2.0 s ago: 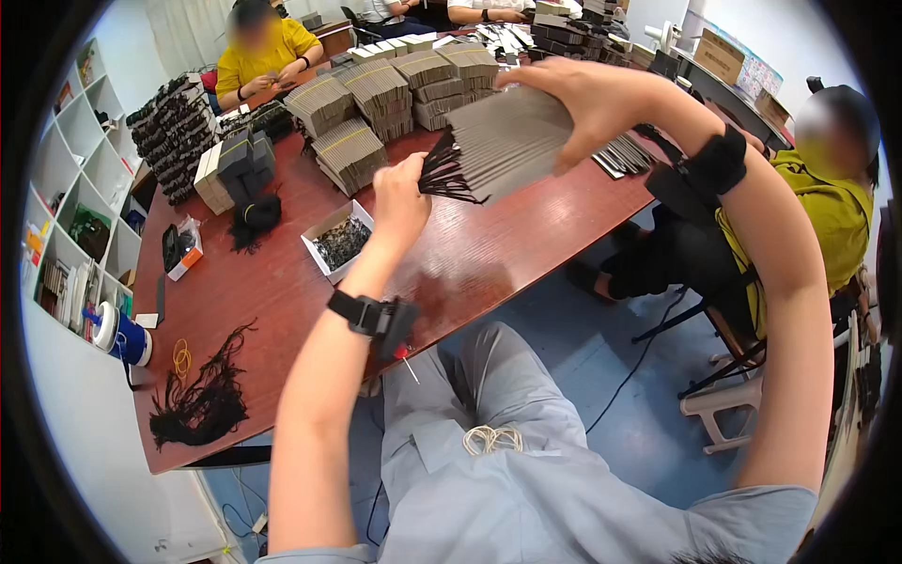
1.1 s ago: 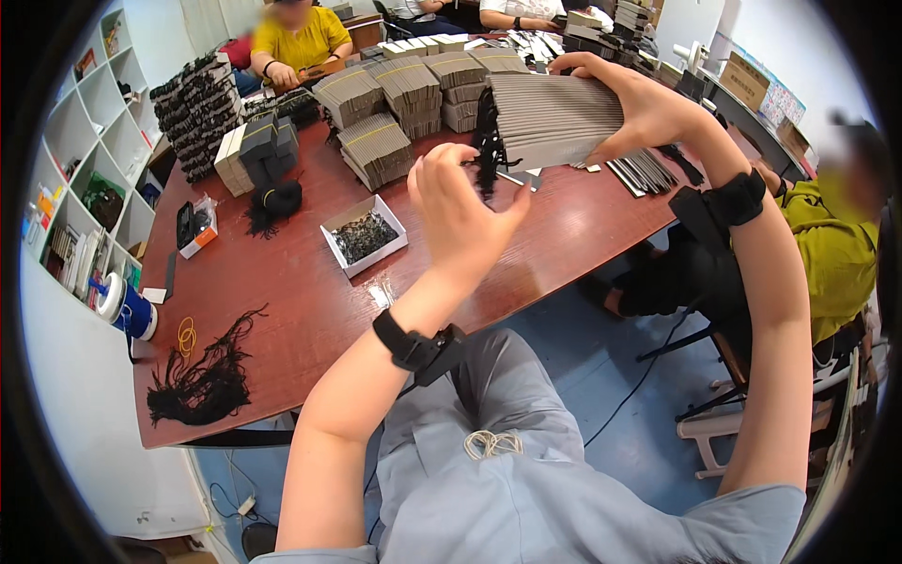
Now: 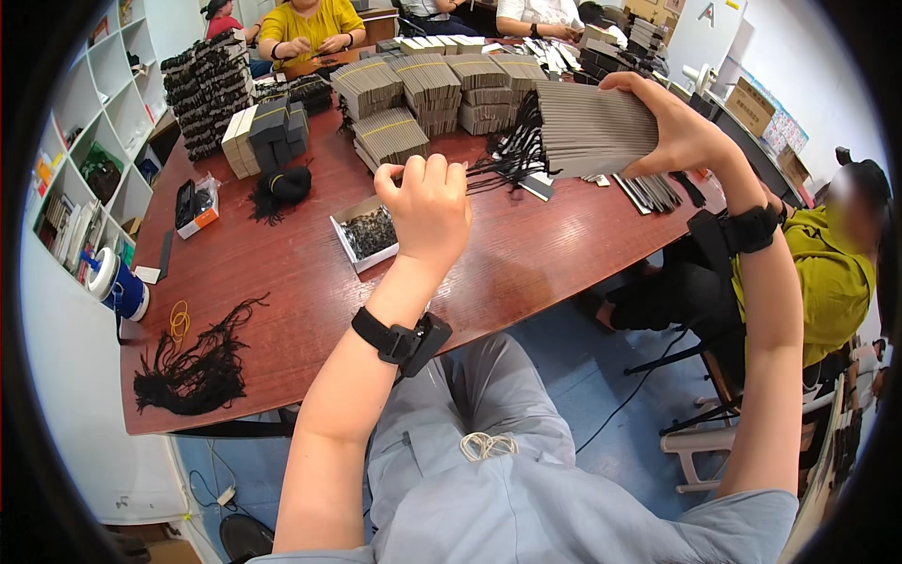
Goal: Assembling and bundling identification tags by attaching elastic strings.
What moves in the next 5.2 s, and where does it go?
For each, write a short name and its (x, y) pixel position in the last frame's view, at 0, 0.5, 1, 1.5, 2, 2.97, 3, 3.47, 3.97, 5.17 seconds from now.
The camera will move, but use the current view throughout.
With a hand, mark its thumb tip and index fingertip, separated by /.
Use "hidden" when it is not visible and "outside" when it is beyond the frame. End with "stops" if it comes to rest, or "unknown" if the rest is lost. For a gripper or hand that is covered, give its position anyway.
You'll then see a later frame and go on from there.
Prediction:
stack of gray tags with black strings: (592, 128) (571, 137) (562, 159) (573, 197) (564, 178) (511, 205) (511, 205) (511, 221) (512, 223) (535, 201)
yellow rubber band: hidden hidden hidden hidden hidden hidden hidden hidden (567, 114) (493, 149)
left hand: (455, 184)/(455, 180) (540, 222)/(479, 122) (505, 154)/(477, 106) (485, 249)/(482, 189) (584, 250)/(486, 106) (527, 259)/(480, 171) (526, 260)/(479, 173) (522, 274)/(485, 181) (522, 279)/(487, 183) (549, 251)/(486, 162)
right hand: (633, 167)/(606, 84) (621, 173)/(585, 84) (617, 201)/(583, 101) (605, 247)/(599, 158) (590, 244)/(589, 138) (508, 277)/(508, 186) (510, 277)/(506, 186) (564, 131)/(570, 129) (572, 115)/(576, 118) (505, 149)/(483, 148)

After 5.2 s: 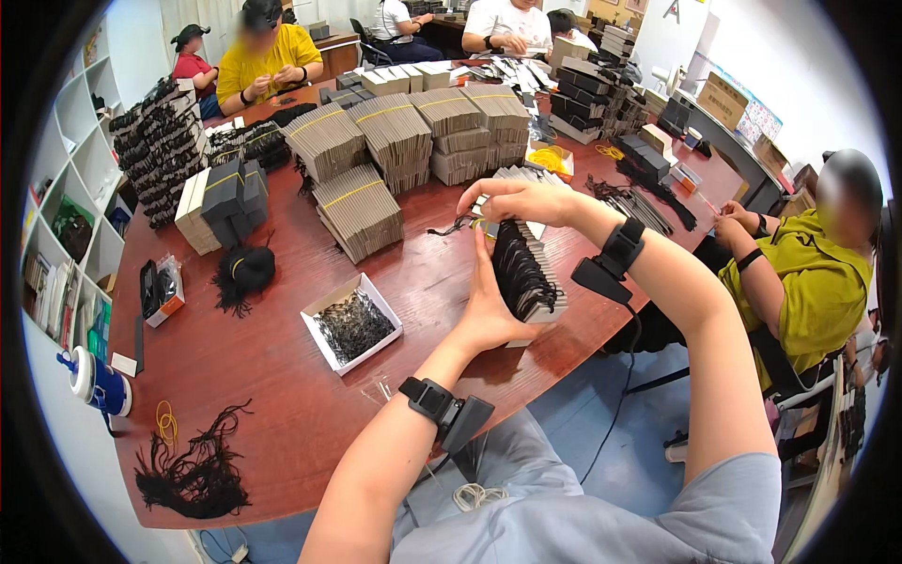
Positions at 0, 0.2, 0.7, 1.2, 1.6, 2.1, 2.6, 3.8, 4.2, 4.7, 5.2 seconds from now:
stack of gray tags with black strings: (527, 271) (527, 271) (527, 271) (526, 276) (530, 278) (529, 275) (528, 274) (333, 201) (340, 190) (359, 181) (359, 181)
yellow rubber band: (475, 216) (475, 217) (494, 224) (523, 245) (529, 249) (512, 290) (509, 290) (335, 190) (337, 179) (352, 169) (352, 169)
left hand: (545, 324)/(468, 230) (546, 323)/(470, 229) (544, 326)/(486, 232) (541, 321)/(492, 235) (543, 324)/(494, 236) (539, 325)/(491, 236) (544, 327)/(495, 239) (501, 306)/(488, 265) (512, 296)/(506, 263) (510, 303)/(505, 279) (506, 308)/(502, 285)
right hand: (489, 215)/(463, 214) (490, 210)/(466, 210) (491, 216)/(471, 217) (555, 267)/(537, 245) (558, 279)/(545, 254) (533, 355)/(535, 339) (539, 337)/(566, 258) (337, 236)/(380, 177) (342, 225)/(367, 170) (460, 178)/(481, 145) (534, 193)/(571, 206)

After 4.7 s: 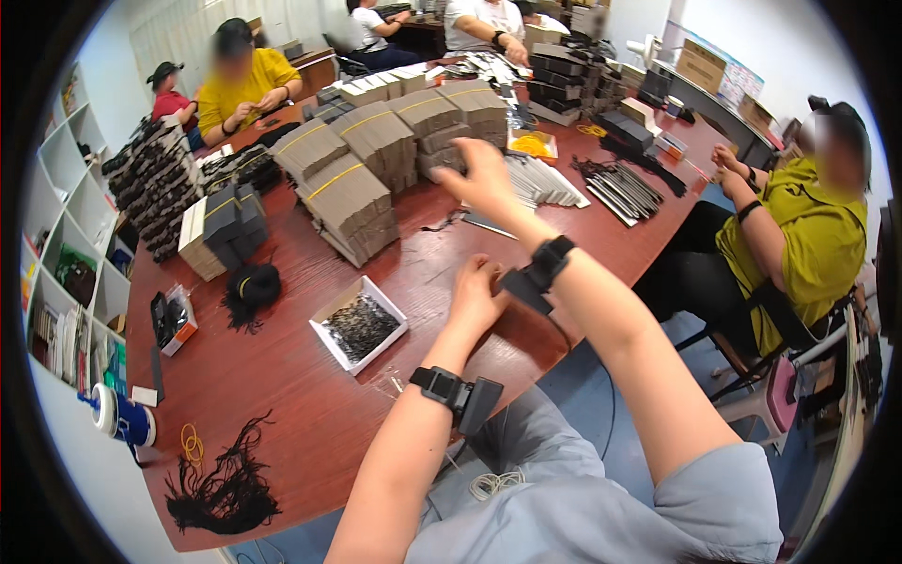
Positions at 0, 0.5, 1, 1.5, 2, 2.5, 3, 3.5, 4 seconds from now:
batch of gray tags with black strings: (531, 186) (531, 186) (493, 194) (495, 187) (504, 245) (515, 255) (519, 261) (534, 290) (537, 293)
left hand: (505, 290)/(497, 266) (502, 294)/(495, 273) (502, 295)/(493, 266) (502, 293)/(493, 265) (500, 312)/(502, 279) (498, 300)/(495, 286) (491, 291)/(481, 251) (509, 273)/(461, 223) (508, 263)/(488, 236)
right hand: (438, 174)/(454, 139) (515, 179)/(555, 186) (488, 225)/(518, 164) (489, 205)/(507, 166) (503, 276)/(502, 223) (515, 285)/(505, 231) (516, 297)/(509, 231) (539, 324)/(519, 254) (535, 334)/(523, 249)

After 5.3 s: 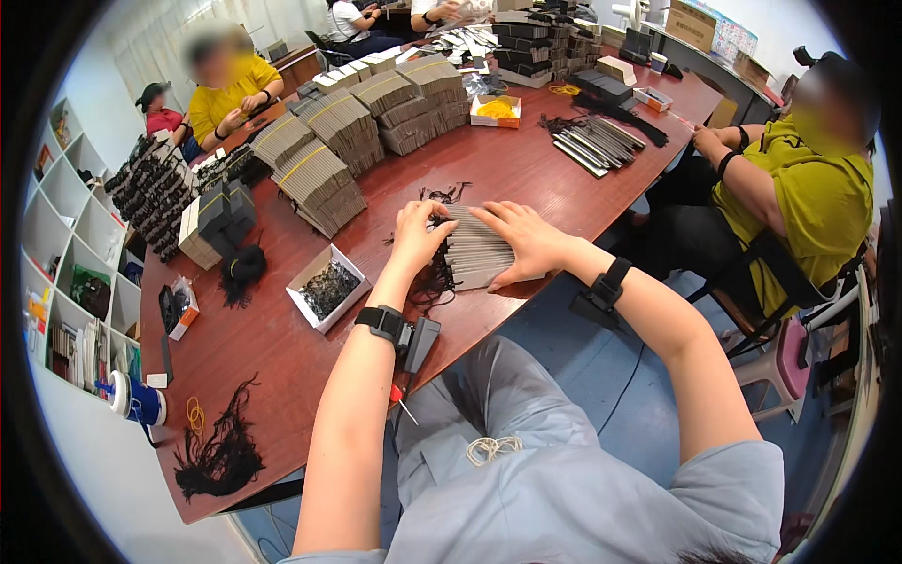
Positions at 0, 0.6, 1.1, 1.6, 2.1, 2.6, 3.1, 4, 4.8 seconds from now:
batch of gray tags with black strings: (476, 247) (475, 247) (474, 248) (492, 254) (491, 253) (494, 256) (493, 256) (488, 249) (488, 247)
left hand: (453, 225)/(443, 215) (408, 216)/(400, 222) (428, 245)/(439, 225) (449, 254)/(451, 242) (439, 232)/(452, 199) (396, 249)/(394, 245) (444, 274)/(457, 256) (416, 260)/(406, 257) (438, 249)/(439, 249)
right hand: (497, 283)/(475, 207) (501, 283)/(477, 207) (501, 282)/(475, 208) (528, 282)/(491, 208) stops

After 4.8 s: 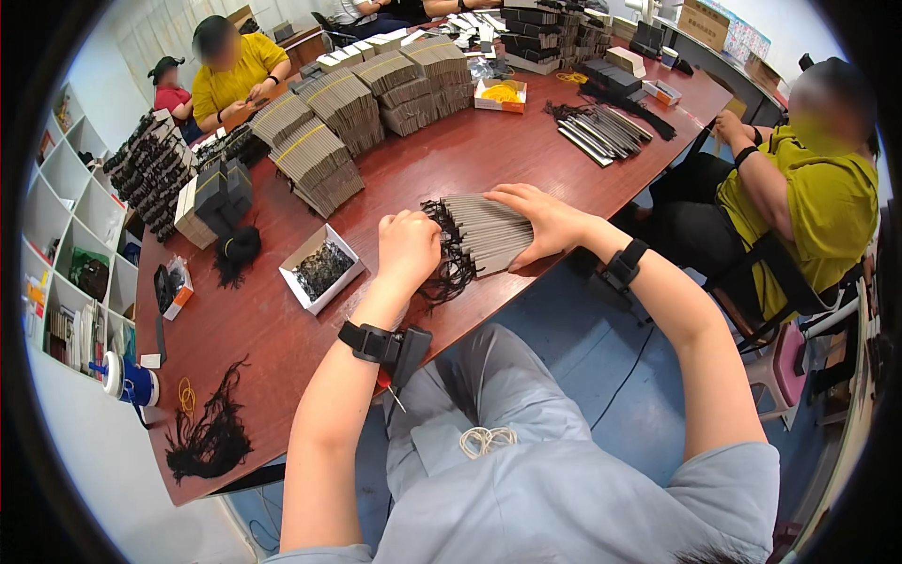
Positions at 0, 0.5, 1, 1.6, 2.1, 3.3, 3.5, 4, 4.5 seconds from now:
left hand: (434, 233)/(435, 233) (375, 259)/(375, 254) (417, 259)/(417, 253) (400, 259)/(409, 251) (497, 245)/(480, 174) (451, 176)/(429, 172) (458, 181)/(437, 175) (528, 205)/(489, 153) (535, 214)/(498, 167)
right hand: (519, 264)/(488, 194) (519, 265)/(488, 195) (517, 266)/(487, 195) (515, 262)/(487, 193) (511, 269)/(485, 196) (520, 268)/(492, 194) (531, 264)/(512, 183) (513, 265)/(518, 175) (524, 273)/(518, 175)

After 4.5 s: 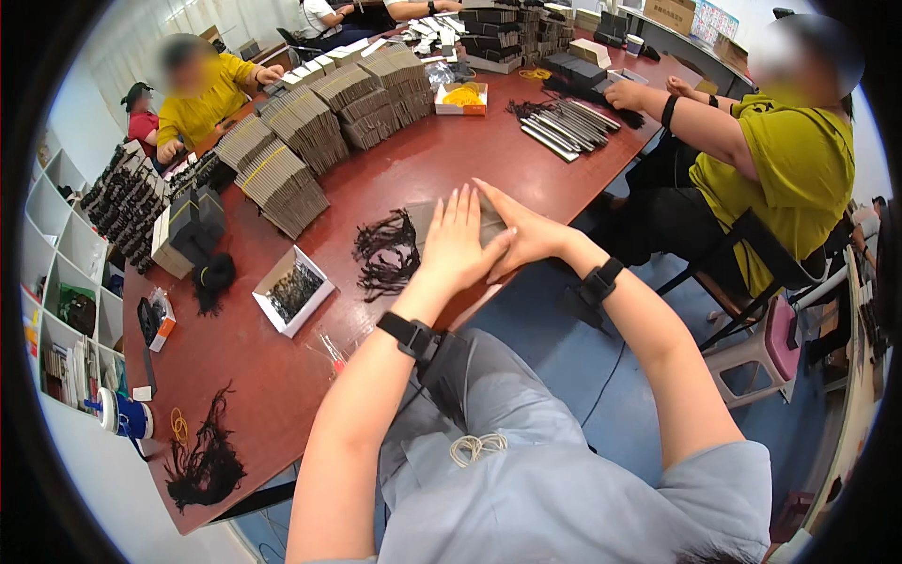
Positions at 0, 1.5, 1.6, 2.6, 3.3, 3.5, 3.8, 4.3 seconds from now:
left hand: (500, 217)/(460, 173) (508, 270)/(487, 213) (510, 271)/(489, 214) (451, 267)/(441, 243) (467, 285)/(441, 240) (468, 288)/(443, 245) (477, 284)/(453, 240) (473, 272)/(454, 237)
right hand: (494, 278)/(481, 180) (498, 264)/(474, 185) (497, 265)/(474, 183) (496, 276)/(478, 205) (496, 274)/(473, 199) (496, 274)/(471, 196) (496, 274)/(470, 208) (494, 272)/(473, 225)

